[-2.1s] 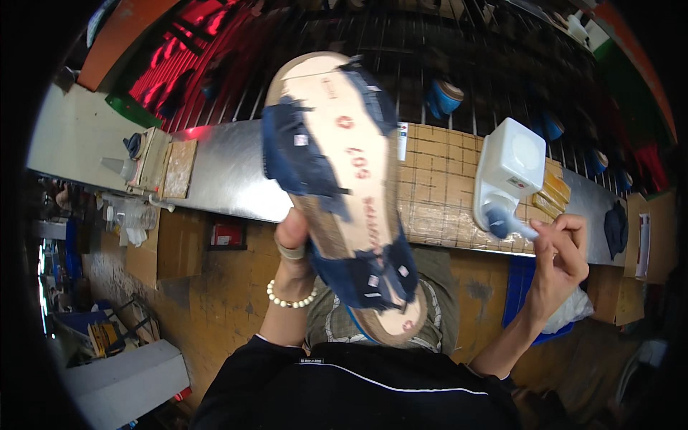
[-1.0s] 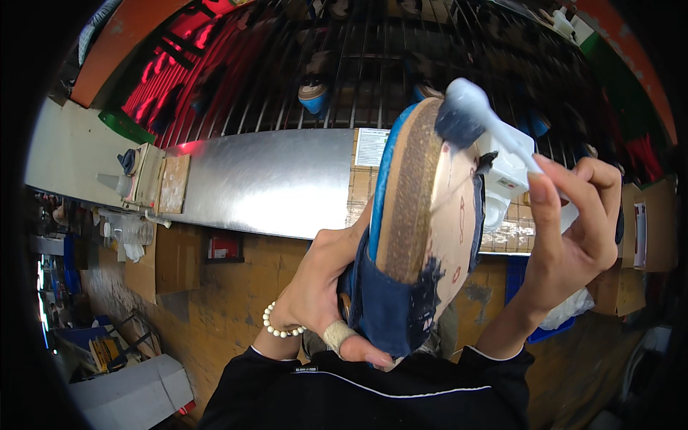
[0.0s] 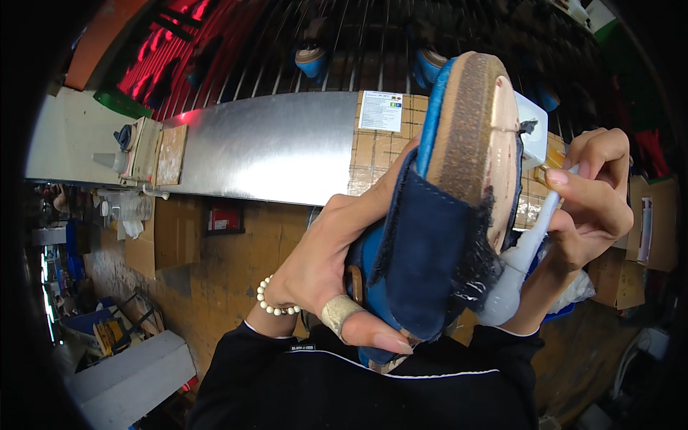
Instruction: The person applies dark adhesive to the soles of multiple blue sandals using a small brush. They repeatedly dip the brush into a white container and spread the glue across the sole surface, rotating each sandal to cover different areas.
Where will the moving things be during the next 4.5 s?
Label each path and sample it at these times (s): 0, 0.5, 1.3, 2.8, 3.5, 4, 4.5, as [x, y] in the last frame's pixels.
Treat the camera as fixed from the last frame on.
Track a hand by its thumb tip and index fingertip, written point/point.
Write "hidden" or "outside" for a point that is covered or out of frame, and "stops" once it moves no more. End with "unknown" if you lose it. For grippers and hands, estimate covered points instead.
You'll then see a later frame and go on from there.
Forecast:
blue sandal with cork sole: [443, 215] [441, 212] [415, 196] [289, 142] [277, 144] [309, 163] [333, 165]
small white glue brush: [529, 245] [516, 259] [513, 170] [476, 228] [455, 280] [476, 272] [487, 283]
left hand: [374, 339]/[414, 161] [355, 321]/[401, 167] [365, 242]/[397, 134] [171, 183]/[210, 93] [173, 182]/[183, 110] [195, 153]/[235, 97] [219, 124]/[292, 79]
right hand: [524, 239]/[546, 171] [517, 255]/[543, 185] [529, 190]/[551, 149] [495, 252]/[530, 200] [466, 269]/[497, 222] [464, 277]/[490, 228] [473, 274]/[495, 227]

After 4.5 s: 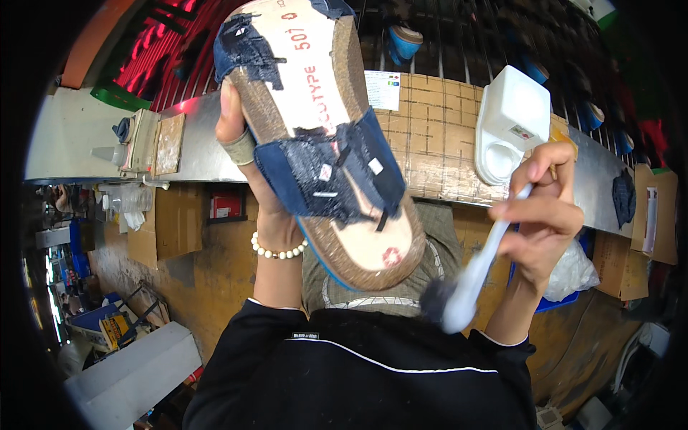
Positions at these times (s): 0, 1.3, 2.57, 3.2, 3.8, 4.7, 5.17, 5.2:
blue sandal with cork sole: [317, 140] [260, 132] [434, 158] [436, 140] [378, 118] [387, 133] [362, 120] [362, 120]
small white glue brush: [482, 260] [519, 185] [585, 148] [540, 235] [520, 118] [515, 246] [481, 178] [481, 171]
left hand: [202, 105]/[275, 58] [250, 120]/[181, 87] [354, 183]/[291, 58] [346, 159]/[266, 9] [317, 118]/[212, 2] [406, 108]/[313, 5] [393, 102]/[298, 12] [394, 103]/[298, 11]
right hand: [466, 251]/[488, 199] [533, 199]/[534, 202] [597, 152]/[626, 106] [551, 223]/[582, 135] [548, 151]/[583, 104] [497, 215]/[546, 153] [491, 209]/[532, 157] [497, 199]/[534, 152]

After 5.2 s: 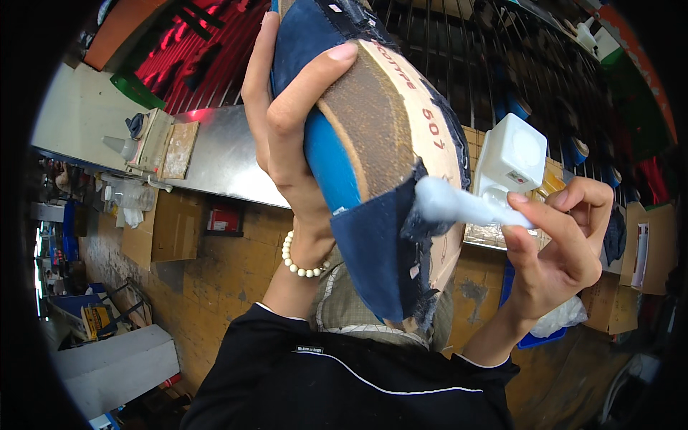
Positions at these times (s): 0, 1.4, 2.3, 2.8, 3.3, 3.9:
blue sandal with cork sole: [382, 161] hidden [350, 175] [356, 185] [342, 186] [279, 154]
small white glue brush: [473, 210] [474, 238] [447, 287] [472, 236] [433, 272] [535, 88]
right hand: [485, 233]/[520, 194] [466, 268]/[512, 225] [443, 287]/[478, 243] [452, 254]/[486, 217] [442, 280]/[473, 245] [529, 117]/[536, 113]

